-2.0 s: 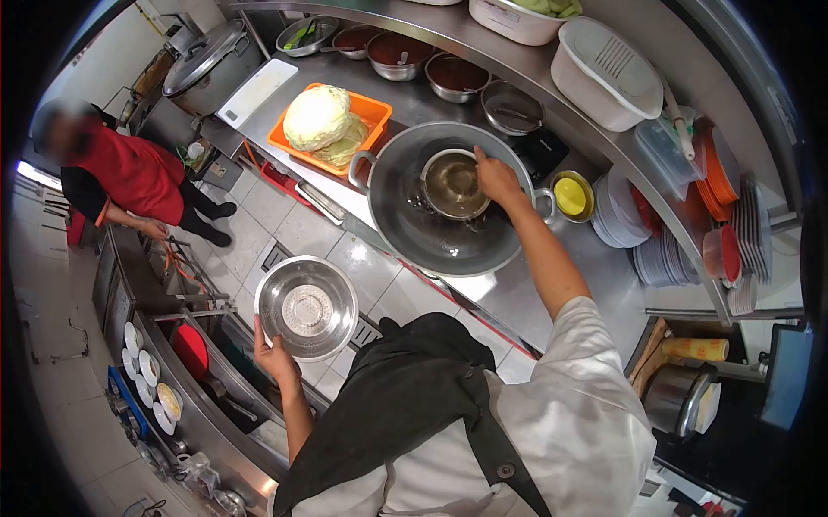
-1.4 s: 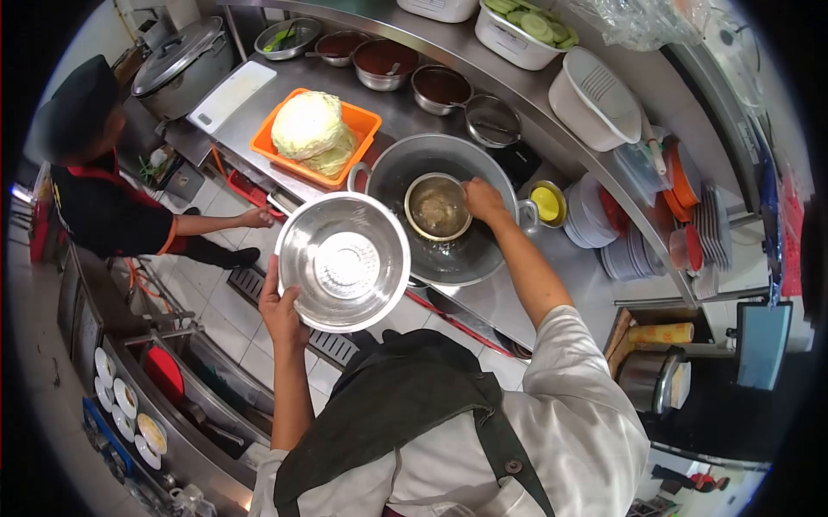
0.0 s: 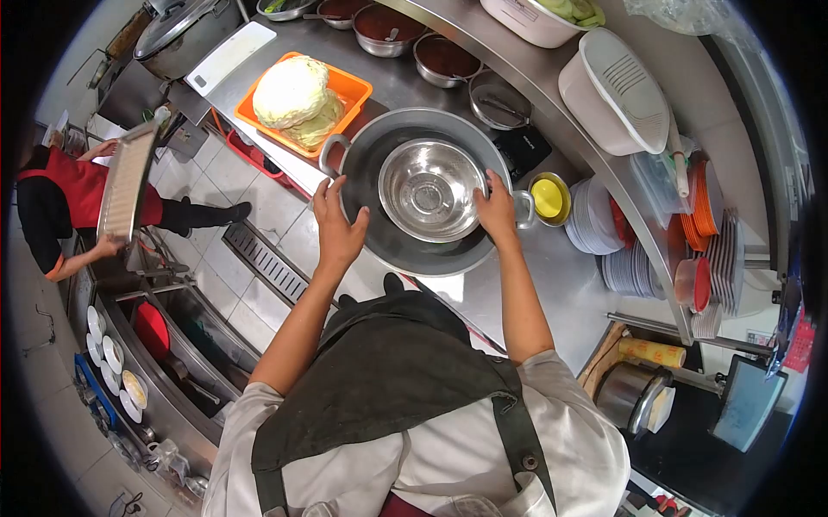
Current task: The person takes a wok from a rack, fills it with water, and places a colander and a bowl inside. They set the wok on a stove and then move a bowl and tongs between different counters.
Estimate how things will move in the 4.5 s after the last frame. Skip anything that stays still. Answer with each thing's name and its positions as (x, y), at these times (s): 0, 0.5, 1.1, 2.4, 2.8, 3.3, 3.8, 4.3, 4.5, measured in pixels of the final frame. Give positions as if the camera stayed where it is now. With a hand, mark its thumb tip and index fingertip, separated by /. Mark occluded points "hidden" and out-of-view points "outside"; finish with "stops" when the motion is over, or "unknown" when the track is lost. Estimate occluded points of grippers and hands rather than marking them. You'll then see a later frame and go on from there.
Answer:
large gray two-handled wok: (424, 191) (426, 192) (420, 207) (133, 272) (94, 247) (67, 218) (61, 198) (57, 194) (54, 200)
stainless steel colander bowl: (431, 191) (434, 192) (428, 203) (117, 273) (80, 245) (56, 215) (52, 192) (47, 190) (45, 196)
left hand: (362, 208)/(340, 177) (338, 159)/(333, 148) (313, 171)/(323, 172) (97, 333)/(98, 334) (67, 309)/(70, 314) (46, 271)/(48, 274) (40, 254)/(43, 252) stops
right hand: (479, 191)/(491, 171) (529, 203)/(525, 202) (530, 205)/(526, 204) (143, 186)/(140, 191) (94, 168)/(93, 172) (69, 152)/(68, 156) (60, 144)/(60, 147) (56, 144)/(56, 146) (53, 149)/(53, 152)

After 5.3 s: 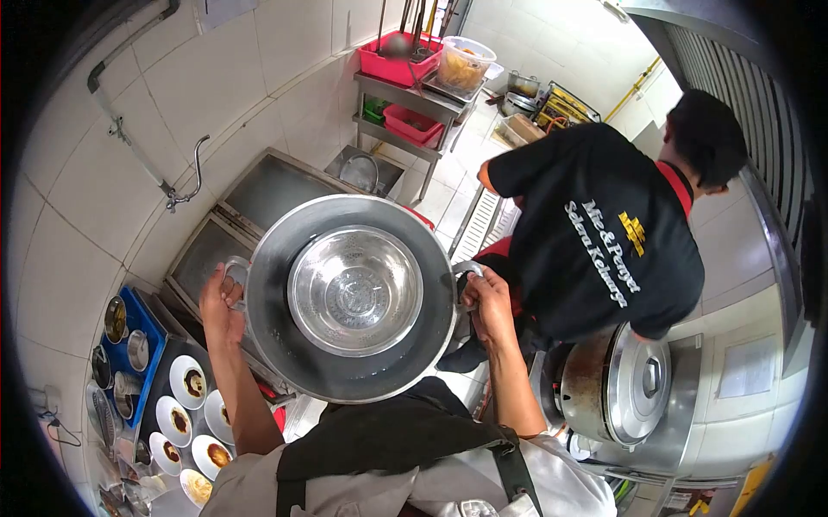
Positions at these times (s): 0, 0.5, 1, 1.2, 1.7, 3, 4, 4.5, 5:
large gray two-handled wok: (351, 299) (350, 249) (375, 189) (372, 180) (370, 144) (378, 108) (332, 140) (375, 134) (416, 128)
stainless steel colander bowl: (354, 291) (352, 241) (370, 182) (366, 168) (364, 132) (375, 103) (326, 137) (363, 127) (406, 121)
left hand: (217, 266)/(221, 276) (206, 247)/(210, 262) (226, 209)/(234, 213) (227, 196)/(235, 199) (239, 170)/(245, 174) (269, 132)/(273, 138) (283, 235)/(290, 238) (410, 178)/(405, 180) (483, 160)/(469, 169)
right hand: (471, 273)/(464, 272) (459, 199)/(453, 203) (448, 140)/(440, 138) (443, 126)/(434, 128) (426, 88)/(420, 93) (423, 70)/(417, 73) (332, 85)/(323, 91) (310, 70)/(294, 80) (333, 62)/(321, 72)

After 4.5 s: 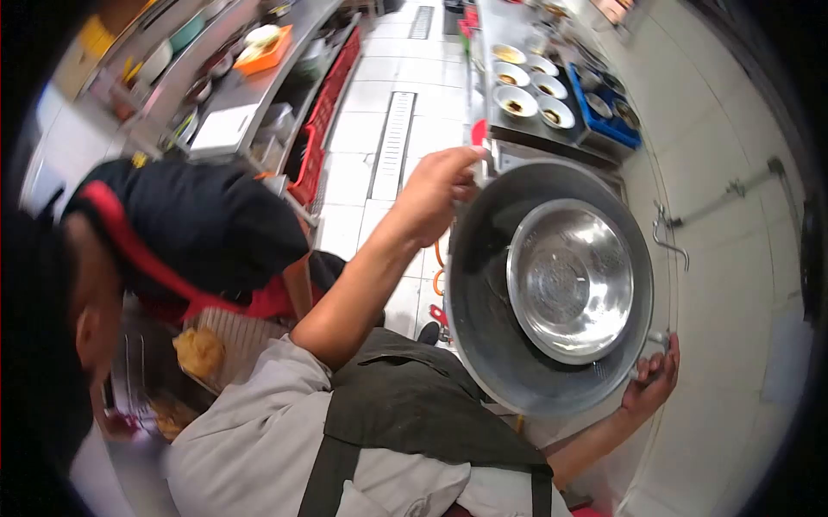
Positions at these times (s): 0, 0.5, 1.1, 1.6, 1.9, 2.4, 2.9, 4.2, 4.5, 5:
large gray two-handled wok: (550, 287) (523, 346) (438, 430) (418, 469) (410, 495) outside outside outside outside outside
stainless steel colander bowl: (569, 280) (536, 339) (433, 445) (415, 480) (405, 504) outside outside outside outside outside
left hand: (478, 151)/(481, 159) (387, 270)/(402, 267) (250, 436)/(267, 416) (285, 508)/(285, 491) outside outside outside outside outside outside
right hand: (671, 353)/(673, 334) (661, 380)/(661, 359) (599, 482)/(595, 455) (550, 480)/(548, 460) (515, 505)/(517, 487) outside outside outside outside outside

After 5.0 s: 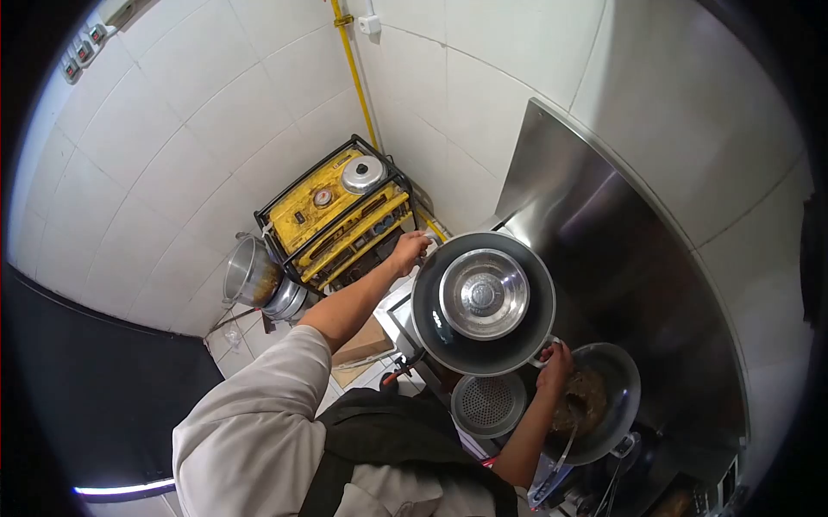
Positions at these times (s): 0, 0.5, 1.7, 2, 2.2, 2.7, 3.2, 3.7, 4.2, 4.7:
green gas lighter: hidden hidden hidden hidden hidden (436, 439) (468, 409) (478, 396) (425, 417) hidden
left hand: (430, 241)/(434, 238) (429, 237)/(428, 236) (320, 377)/(326, 389) (339, 384)/(344, 393) (351, 401)/(352, 407) (416, 318)/(421, 327) (420, 253)/(429, 245) (428, 253)/(443, 258) (411, 280)/(432, 273) (408, 285)/(429, 277)
right hand: (556, 341)/(554, 339) (551, 330)/(564, 326) (304, 395)/(310, 392) (327, 420)/(329, 413) (330, 438)/(333, 426) (437, 432)/(439, 429) (478, 395)/(475, 395) (491, 387)/(491, 387) (437, 406)/(440, 405) (393, 378)/(398, 365)

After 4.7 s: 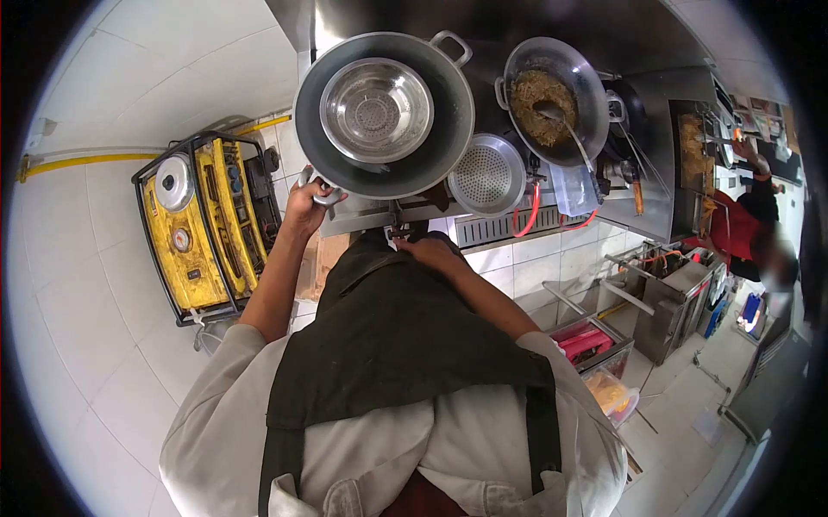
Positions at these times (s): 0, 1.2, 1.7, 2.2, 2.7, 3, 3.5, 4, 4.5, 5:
large gray two-handled wok: (383, 116) (293, 137) (265, 156) (255, 166) (267, 166) (272, 168) (270, 175) (289, 168) (352, 123) (386, 115)
stainless steel colander bowl: (376, 110) (278, 139) (252, 160) (242, 172) (256, 172) (260, 174) (258, 182) (279, 171) (341, 120) (383, 114)
green gas lighter: hidden (401, 238) (405, 176) (393, 130) (393, 125) hidden hidden hidden (504, 241) (498, 253)
left hand: (323, 192)/(326, 163) (276, 250)/(264, 218) (266, 266)/(253, 239) (265, 278)/(249, 252) (274, 279)/(259, 254) (276, 282)/(262, 254) (274, 286)/(260, 260) (275, 280)/(262, 247) (312, 219)/(308, 191) (338, 197)/(337, 172)
right hand: (409, 254)/(397, 242) (390, 235)/(382, 225) (398, 164)/(390, 167) (385, 133)/(392, 130) (390, 116)/(388, 134) (389, 126)/(399, 133) (396, 127)/(404, 121) (569, 135)/(563, 168) (498, 235)/(497, 259) (498, 234)/(495, 255)

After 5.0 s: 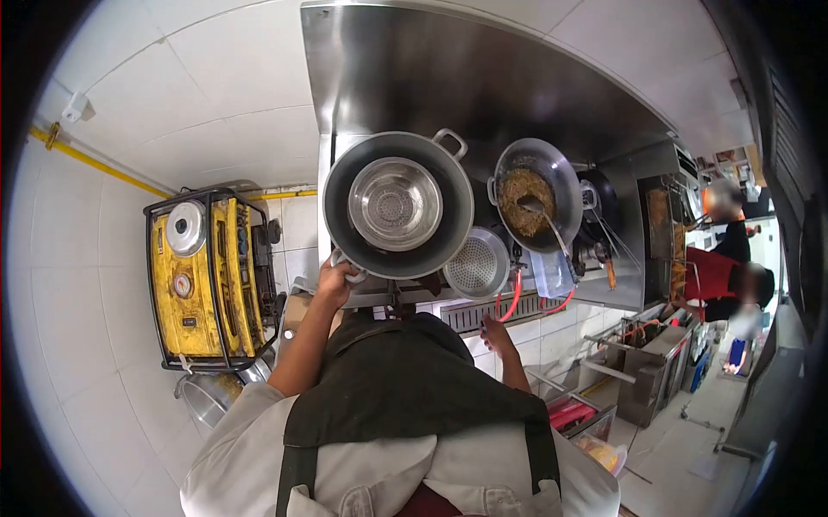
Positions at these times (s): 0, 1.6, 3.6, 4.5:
gas burner valve handle: (395, 310) (395, 310) (425, 311) (416, 318)
left hand: (352, 271)/(352, 250) (480, 361)/(482, 351) (456, 304)/(453, 302) (381, 246)/(374, 239)
right hand: (485, 313)/(483, 331) (480, 372)/(480, 374) (563, 365)/(565, 370) (555, 364)/(555, 368)

